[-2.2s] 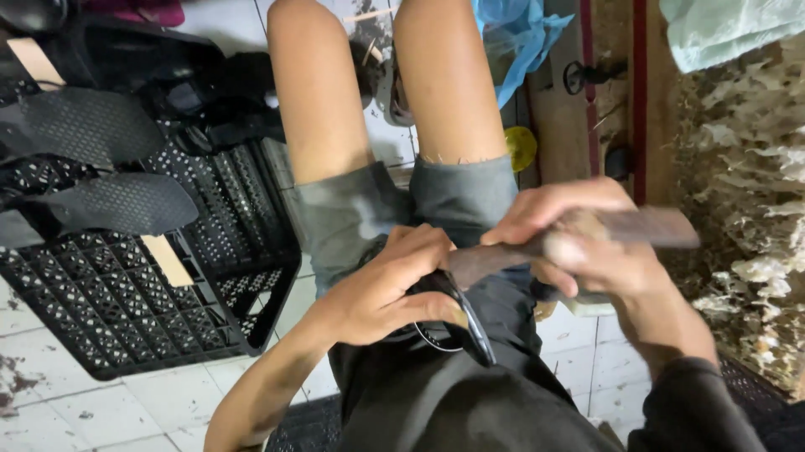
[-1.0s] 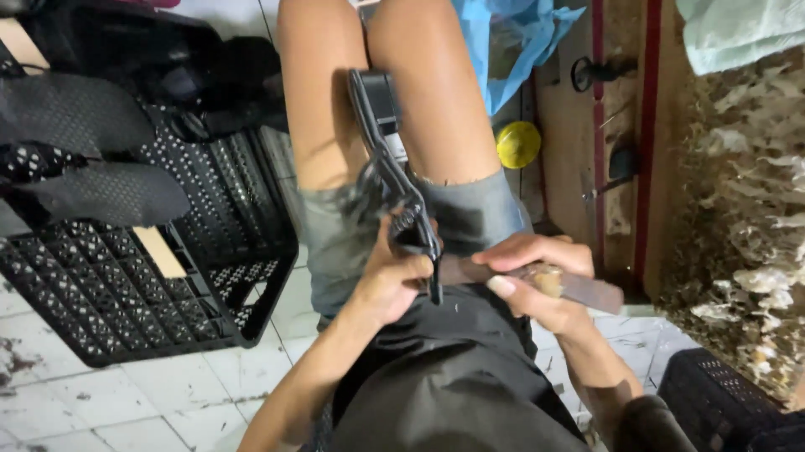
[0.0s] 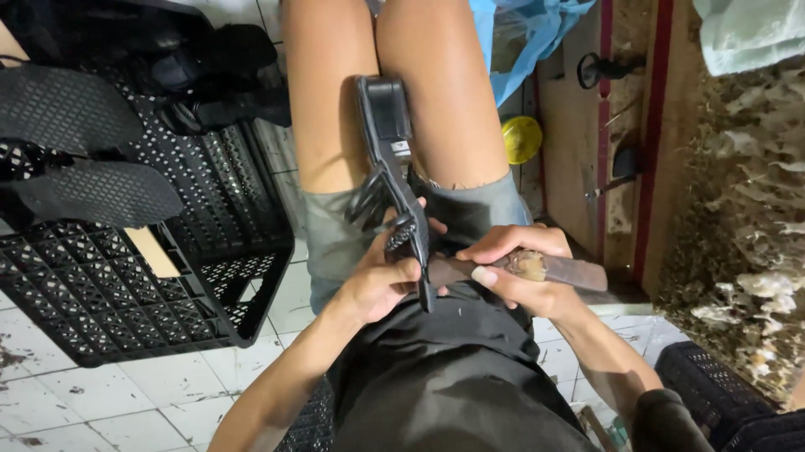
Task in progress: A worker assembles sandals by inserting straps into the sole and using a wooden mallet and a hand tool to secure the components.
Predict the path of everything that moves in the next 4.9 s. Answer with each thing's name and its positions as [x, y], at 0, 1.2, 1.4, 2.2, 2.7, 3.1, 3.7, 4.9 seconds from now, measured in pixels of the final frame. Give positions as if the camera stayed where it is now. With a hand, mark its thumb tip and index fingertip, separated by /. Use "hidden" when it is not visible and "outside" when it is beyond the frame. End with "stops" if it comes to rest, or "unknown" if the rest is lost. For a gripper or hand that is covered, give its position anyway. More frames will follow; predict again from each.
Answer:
black strappy heeled sandal: [396, 191] [392, 182] [392, 179] [408, 214] [411, 224] [413, 215] stops
rusty flat metal hand tool: [518, 267] [497, 208] [496, 193] [490, 331] [534, 263] [514, 257] [513, 237] [525, 226]
left hand: [421, 270]/[420, 208] [413, 241]/[419, 195] [413, 239]/[415, 194] [416, 238]/[385, 149] [417, 272]/[402, 151] [421, 273]/[409, 151] [432, 280]/[421, 152] [427, 269]/[409, 141]
right hand: [473, 274]/[471, 257] [452, 227]/[445, 211] [448, 223]/[438, 204] [432, 306]/[450, 288] [491, 274]/[492, 254] [457, 270]/[455, 250] [456, 253]/[452, 235] [468, 248]/[462, 228]

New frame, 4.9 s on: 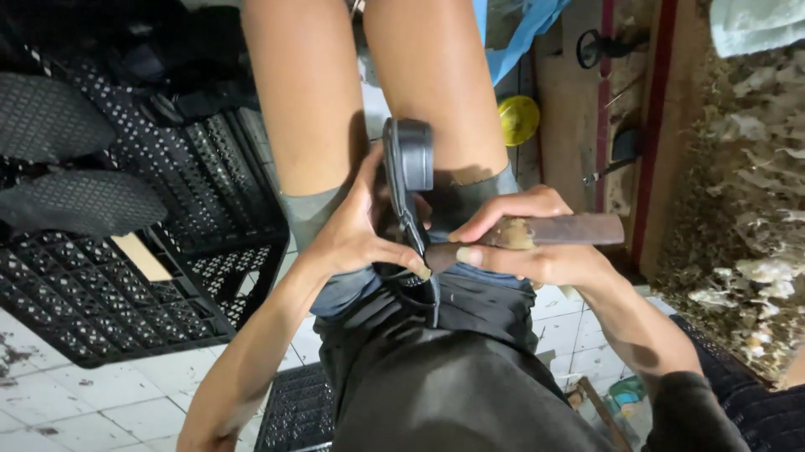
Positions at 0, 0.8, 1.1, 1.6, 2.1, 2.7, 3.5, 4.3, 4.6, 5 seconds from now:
black strappy heeled sandal: [410, 220] [415, 214] [415, 209] [413, 212] [407, 209] [417, 266] [427, 306] [425, 323] [422, 316] [381, 327]
rusty flat metal hand tool: [521, 235] [519, 210] [522, 202] [519, 192] [527, 214] [599, 354] [673, 397] outside [693, 443] [690, 386]
left hand: [420, 278]/[397, 143] [411, 230]/[396, 100] [408, 229]/[389, 97] [405, 219]/[397, 105] [410, 221]/[390, 91] [404, 258]/[397, 192] [461, 344]/[450, 281] [470, 366]/[443, 274] [451, 352]/[429, 263] [408, 368]/[383, 272]
right hand: [462, 258]/[454, 238] [465, 224]/[465, 206] [459, 219]/[458, 201] [462, 211]/[460, 190] [461, 224]/[462, 199] [544, 344]/[530, 308] [558, 386]/[543, 360] outside/[532, 407] outside/[553, 389] [590, 390]/[567, 331]

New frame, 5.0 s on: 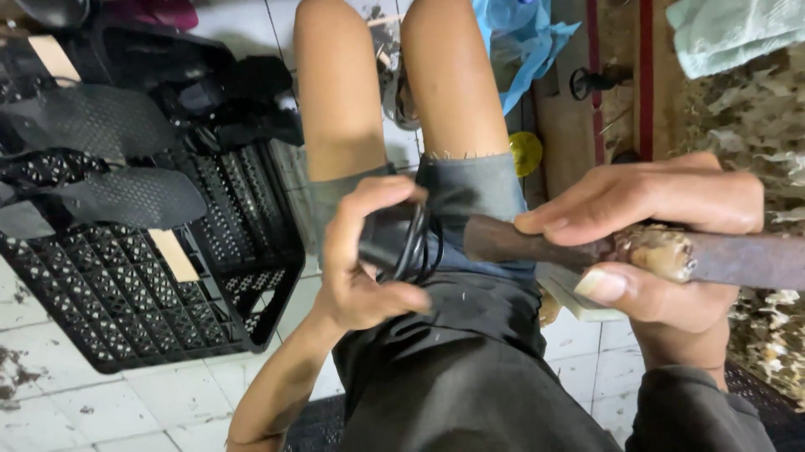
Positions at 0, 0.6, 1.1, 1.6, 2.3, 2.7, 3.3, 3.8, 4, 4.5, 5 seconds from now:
black strappy heeled sandal: [400, 242] [421, 229] [426, 229] [426, 218] [423, 222] [423, 223] [423, 224] [428, 220] stops
rusty flat metal hand tool: [648, 254] [604, 268] [505, 171] [497, 194] [506, 205] [508, 205] [513, 221] [517, 211] [527, 239] [512, 235] [513, 202]
left hand: [422, 277]/[403, 198] [404, 175]/[447, 189] [390, 118]/[420, 132] [394, 111]/[414, 123] [432, 215]/[415, 124] [428, 221]/[415, 128] [429, 223]/[415, 124] [432, 221]/[415, 118] [433, 232]/[419, 120] [435, 225]/[423, 126] [435, 224]/[430, 123]
right hand: [571, 271]/[552, 231] [522, 270]/[521, 252] [453, 163]/[445, 163] [452, 181]/[445, 171] [471, 197]/[462, 191] [474, 199]/[466, 193] [480, 214]/[471, 206] [483, 203]/[473, 195] [491, 227]/[483, 223] [480, 228]/[471, 218] [474, 197]/[469, 202]

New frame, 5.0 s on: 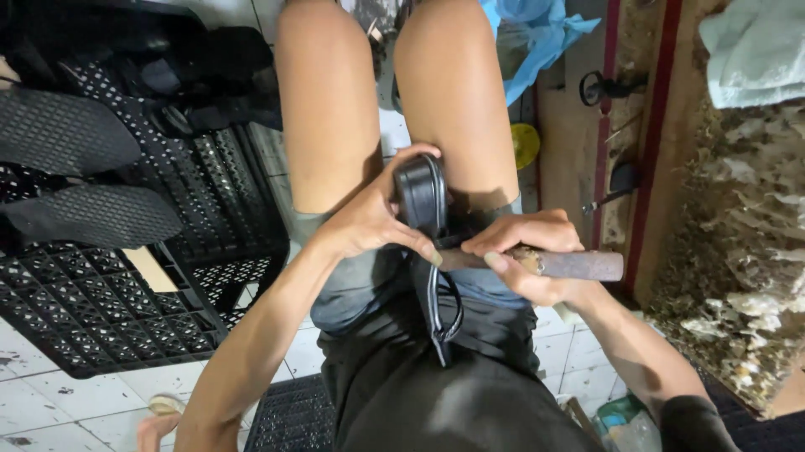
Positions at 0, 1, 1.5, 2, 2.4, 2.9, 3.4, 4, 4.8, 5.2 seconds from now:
black strappy heeled sandal: [431, 254] [436, 251] [435, 247] [434, 243] [432, 243] [403, 262] [353, 259] [415, 320] [413, 217] [394, 233]
rusty flat metal hand tool: [528, 262] [540, 288] [543, 314] [532, 339] [529, 338] [414, 102] hidden hidden [319, 25] [319, 25]
left hand: [438, 264]/[435, 149] [439, 294]/[410, 176] [440, 312]/[418, 214] [440, 324]/[416, 220] [434, 321]/[411, 214] [408, 294]/[401, 217] [319, 280]/[367, 207] [361, 348]/[414, 276] [389, 234]/[348, 194] [408, 249]/[275, 175]
right hand: [487, 254]/[479, 255] [494, 282]/[485, 279] [501, 312]/[491, 307] [494, 334]/[483, 323] [487, 335]/[480, 324] [438, 101]/[407, 68] unknown

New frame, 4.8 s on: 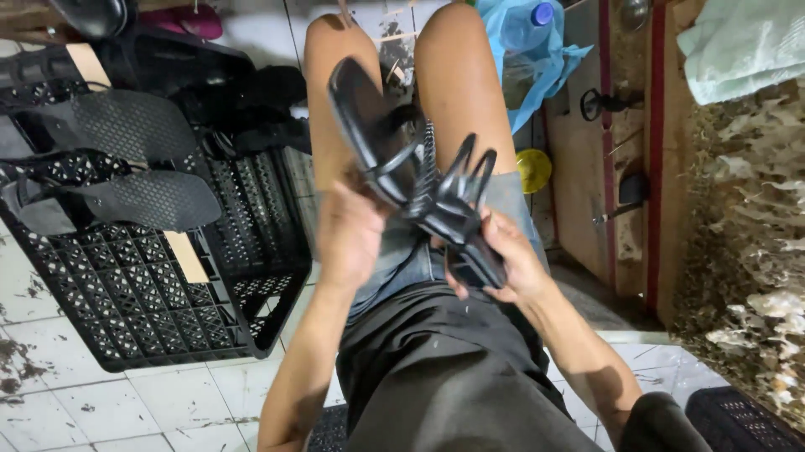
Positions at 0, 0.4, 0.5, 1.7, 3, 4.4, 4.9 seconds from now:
black strappy heeled sandal: [415, 178] [399, 193] [407, 196] [429, 215] [423, 229] [436, 243] [440, 225]
left hand: [392, 182]/[359, 150] [411, 208]/[301, 140] [424, 215]/[332, 143] [441, 249]/[381, 165] [412, 221]/[395, 191] [402, 179]/[403, 205] [440, 242]/[425, 241]
right hand: [477, 226]/[448, 227] [472, 217]/[480, 197] [441, 246]/[464, 208] [446, 231]/[468, 246] [444, 218]/[460, 214] [418, 190]/[432, 186] [457, 152]/[456, 154]

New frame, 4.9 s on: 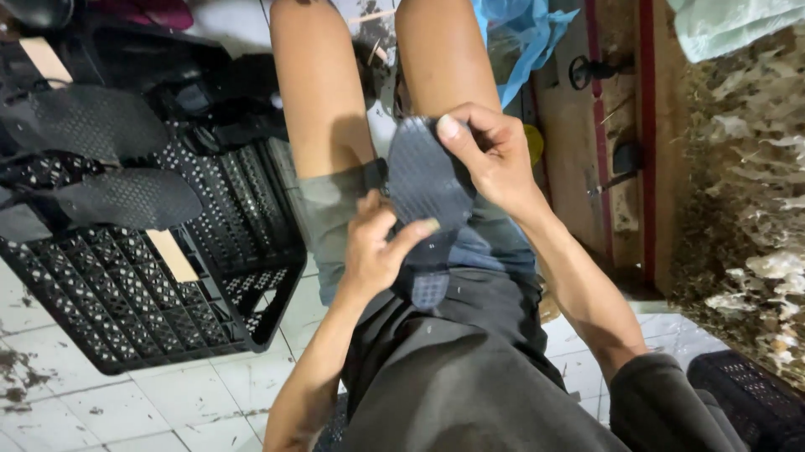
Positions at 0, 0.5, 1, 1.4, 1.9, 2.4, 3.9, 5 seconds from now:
black strappy heeled sandal: [428, 207] [397, 173] [420, 161] [428, 163] [370, 137] [336, 118] [401, 149] [371, 108]
left hand: [429, 225]/[414, 224] [407, 207]/[397, 192] [412, 218]/[387, 203] [418, 231]/[399, 265] [404, 207]/[403, 225] [401, 259]/[384, 180] [357, 112]/[352, 119] [408, 202]/[386, 179]
right hand: [440, 128]/[439, 131] [433, 211]/[450, 215] [443, 228]/[453, 213] [424, 241]/[446, 212] [453, 255]/[442, 196] [424, 256]/[434, 184] [470, 199]/[459, 210] [469, 194]/[431, 183]

